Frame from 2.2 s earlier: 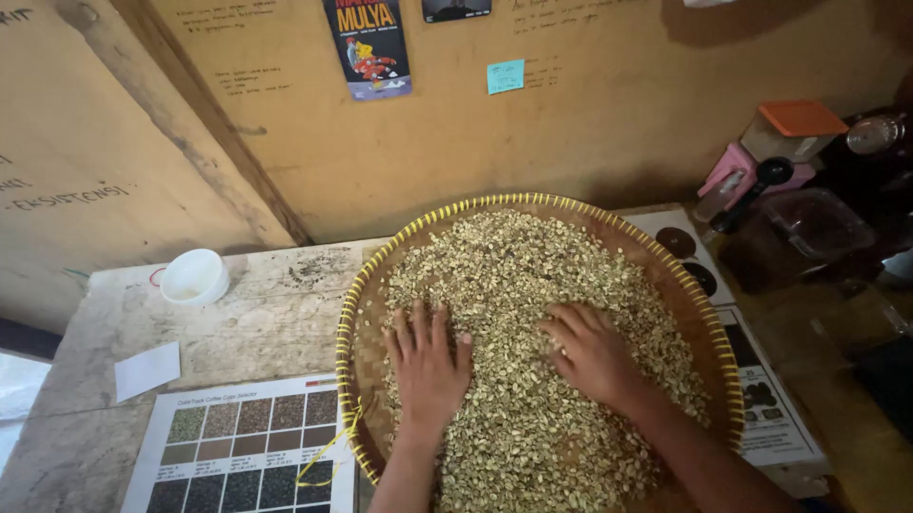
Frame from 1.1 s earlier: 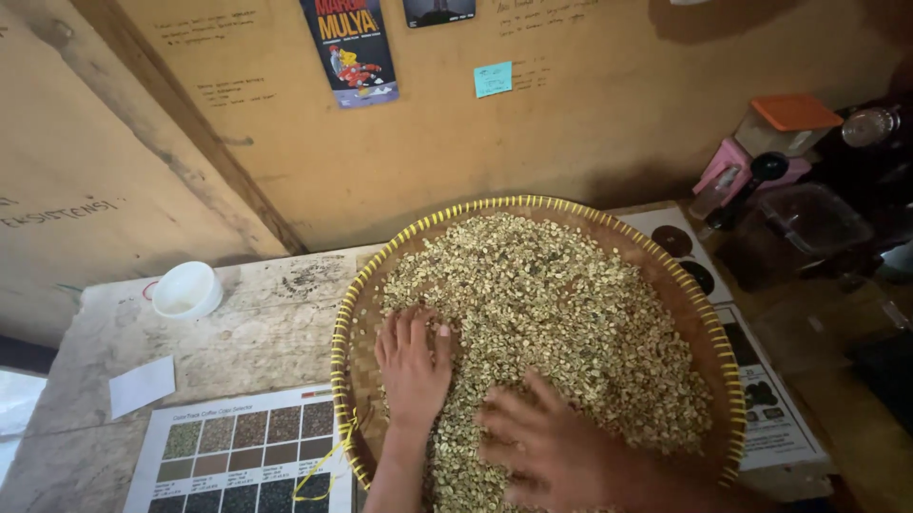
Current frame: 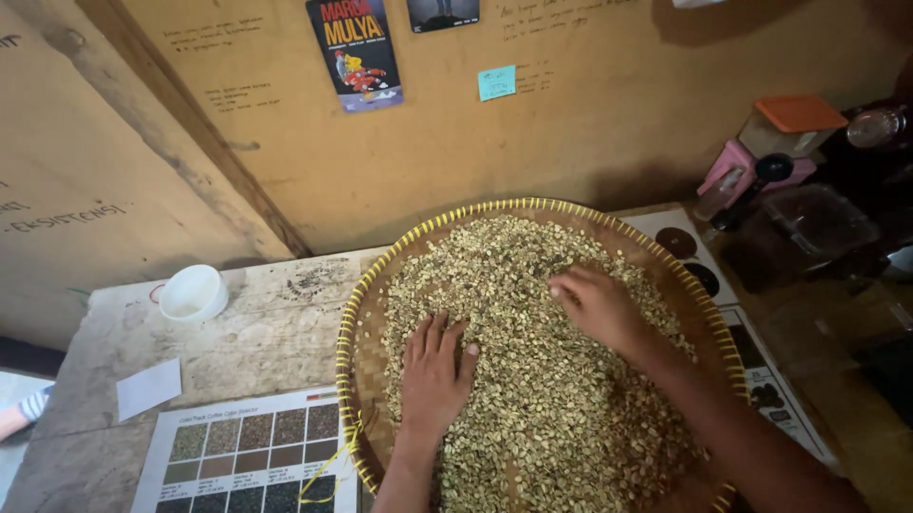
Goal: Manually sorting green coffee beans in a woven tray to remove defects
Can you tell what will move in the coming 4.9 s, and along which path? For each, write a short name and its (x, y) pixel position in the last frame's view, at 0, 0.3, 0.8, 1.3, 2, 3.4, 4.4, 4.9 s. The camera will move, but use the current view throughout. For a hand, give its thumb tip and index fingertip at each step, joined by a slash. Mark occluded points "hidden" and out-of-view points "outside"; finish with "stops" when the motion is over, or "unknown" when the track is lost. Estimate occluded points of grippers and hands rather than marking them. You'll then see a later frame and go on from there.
right hand: (558, 293)/(549, 286) (541, 278)/(538, 275) (539, 278)/(543, 283) (546, 275)/(535, 271) (529, 271)/(529, 266) (523, 294)/(515, 291) (547, 288)/(543, 291) (534, 296)/(524, 293)

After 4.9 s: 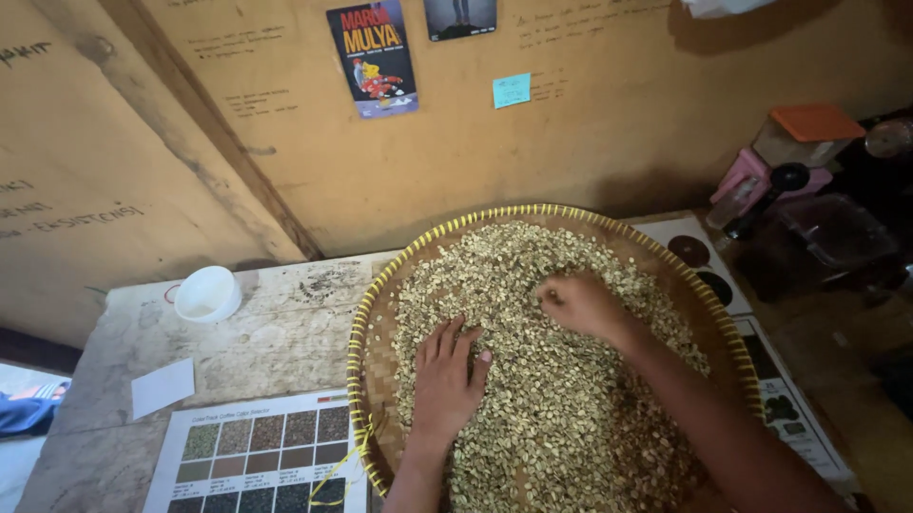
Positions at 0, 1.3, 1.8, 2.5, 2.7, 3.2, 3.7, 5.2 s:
left hand: (486, 353)/(481, 332) (486, 354)/(479, 333) (485, 353)/(479, 332) (488, 354)/(482, 334) (486, 355)/(481, 334) (485, 353)/(479, 334) (483, 355)/(478, 333) (506, 369)/(501, 345)
right hand: (546, 302)/(535, 299) (492, 282)/(490, 288) (505, 265)/(514, 274) (528, 323)/(521, 321) (519, 309)/(514, 292) (472, 283)/(470, 295) (463, 280)/(459, 291) (740, 267)/(749, 285)

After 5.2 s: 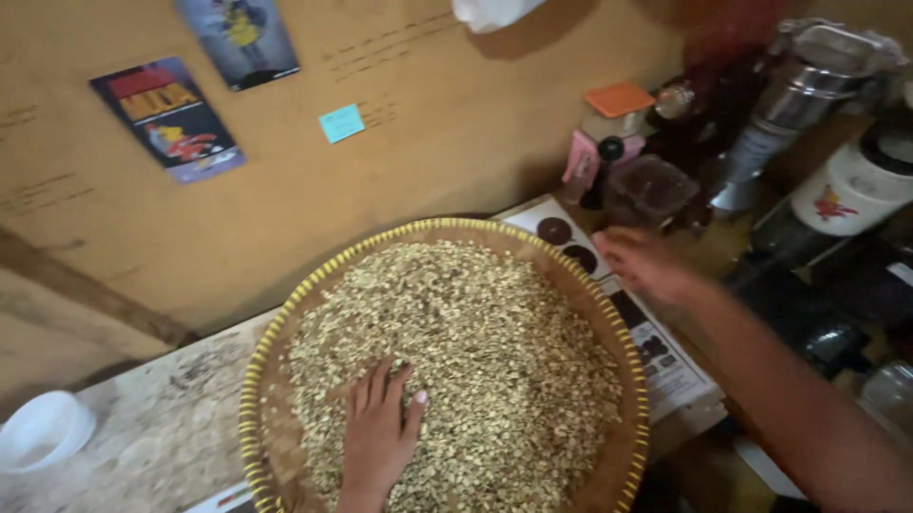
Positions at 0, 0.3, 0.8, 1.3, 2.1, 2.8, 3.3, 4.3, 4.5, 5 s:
pile of green coffee beans: (449, 378) (449, 378) (449, 378) (461, 363) stops
left hand: (422, 393)/(414, 369) (432, 393)/(421, 364) (426, 387)/(416, 358) (383, 378)/(379, 353) (340, 375)/(333, 359) (474, 405)/(464, 382) (375, 370)/(368, 351) (417, 376)/(413, 357) stops
right hand: (596, 238)/(607, 251) (692, 238)/(702, 246) (640, 260)/(636, 253) outside/(412, 509) (388, 446)/(374, 418) (474, 302)/(471, 279) (499, 346)/(480, 330) (470, 272)/(452, 268) stops

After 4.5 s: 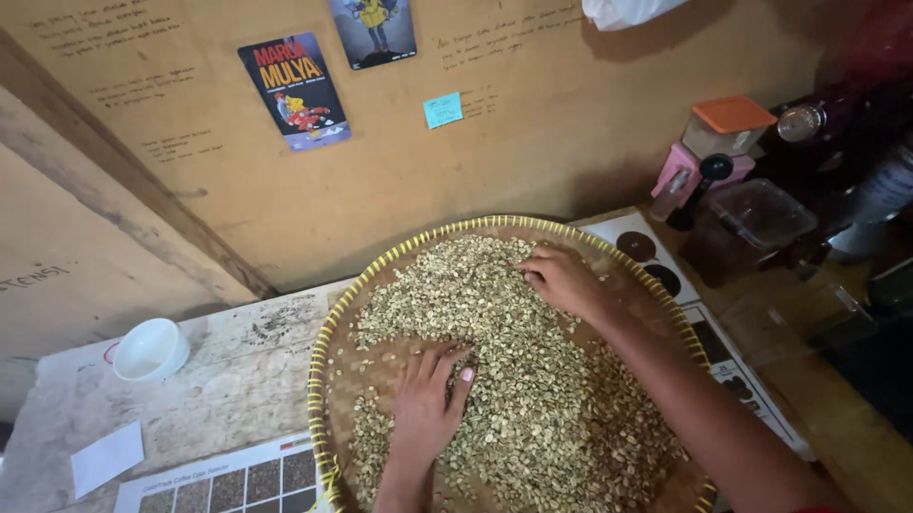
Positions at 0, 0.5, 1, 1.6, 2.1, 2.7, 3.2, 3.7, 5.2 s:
left hand: (469, 373)/(467, 352) (471, 374)/(468, 351) (469, 374)/(467, 353) (470, 374)/(466, 352) (471, 376)/(465, 353) (492, 391)/(485, 360) (485, 388)/(482, 360) stops
right hand: (527, 276)/(515, 268) (528, 280)/(514, 270) (526, 274)/(527, 277) (544, 281)/(536, 288) (517, 295)/(499, 282) (508, 281)/(491, 275) (504, 280)/(491, 274) (510, 288)/(505, 286) (518, 295)/(515, 302)

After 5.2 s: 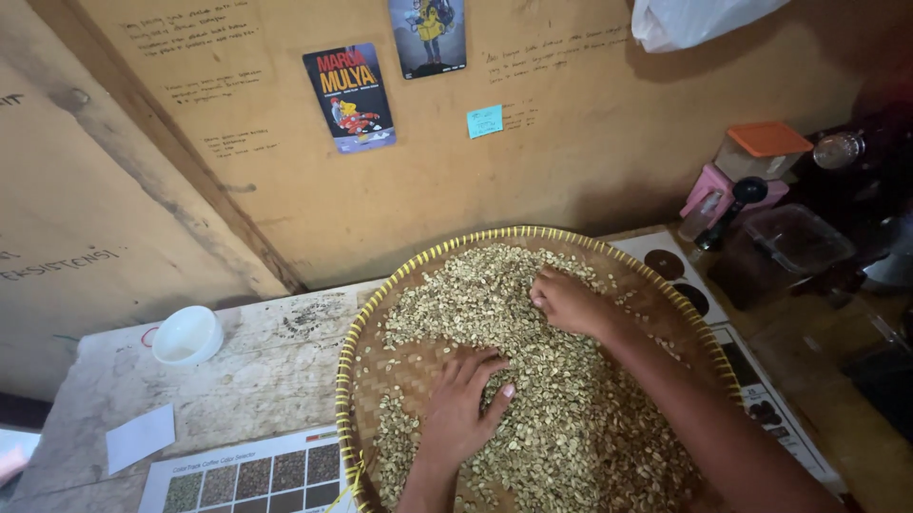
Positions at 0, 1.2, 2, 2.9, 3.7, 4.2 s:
right hand: (546, 304)/(544, 310) (535, 306)/(527, 306) (522, 301)/(515, 298) (534, 310)/(522, 304) (485, 305)/(484, 307) (530, 288)/(535, 304)

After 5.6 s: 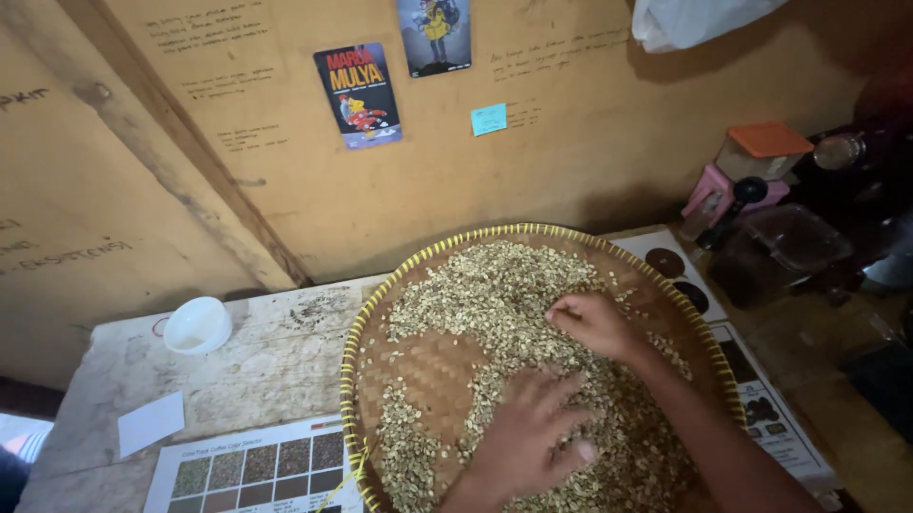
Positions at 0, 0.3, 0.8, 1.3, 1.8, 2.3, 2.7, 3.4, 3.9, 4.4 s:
left hand: (593, 447)/(599, 411) (541, 429)/(565, 392) (484, 452)/(442, 404) (520, 365)/(500, 347) (547, 390)/(539, 354) (543, 394)/(532, 355) (541, 394)/(531, 352) (539, 392)/(529, 353) (538, 390)/(529, 351) (508, 363)/(500, 338)
right hand: (549, 317)/(548, 321) (551, 317)/(547, 319) (545, 314)/(543, 319) (556, 334)/(550, 332) (559, 361)/(549, 355) (559, 356)/(556, 363) (560, 360)/(549, 360) (553, 354)/(552, 357) (564, 333)/(555, 343) (535, 340)/(523, 340)

